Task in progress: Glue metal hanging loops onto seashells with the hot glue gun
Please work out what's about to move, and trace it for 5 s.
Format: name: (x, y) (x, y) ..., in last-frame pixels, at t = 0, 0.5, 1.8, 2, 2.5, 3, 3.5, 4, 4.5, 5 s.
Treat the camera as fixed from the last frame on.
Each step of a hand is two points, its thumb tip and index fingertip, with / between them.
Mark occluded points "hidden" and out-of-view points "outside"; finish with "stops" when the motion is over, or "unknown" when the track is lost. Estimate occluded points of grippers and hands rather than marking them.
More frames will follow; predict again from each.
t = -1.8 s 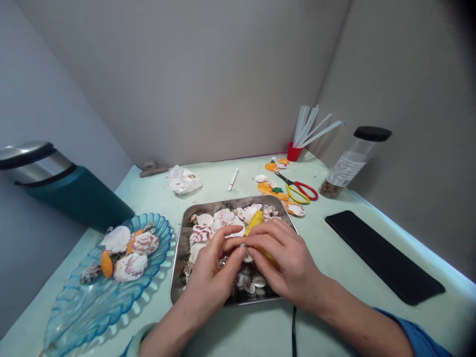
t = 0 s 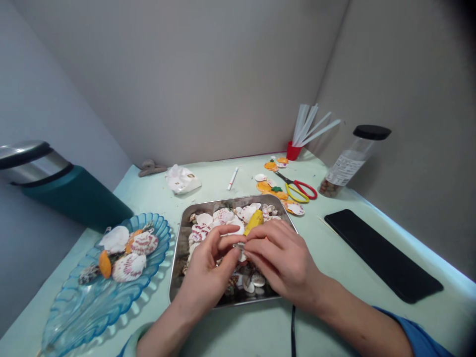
small white seashell with metal loop: (240, 247) (239, 248) (241, 250) (243, 255) (247, 259) (249, 260) (246, 259) (245, 257) (243, 254) (243, 253)
left hand: (242, 247)/(238, 231) (246, 249)/(239, 232) (243, 246)/(238, 230) (246, 251)/(241, 231) (251, 256)/(245, 233) (253, 255)/(246, 233) (249, 252)/(243, 232) stops
right hand: (252, 250)/(247, 255) (252, 249)/(246, 254) (250, 255)/(235, 242) (248, 262)/(231, 244) (247, 269)/(231, 249) (246, 275)/(234, 248) (248, 267)/(234, 248) (245, 267)/(236, 249) (243, 264)/(237, 244) (244, 265)/(236, 242)

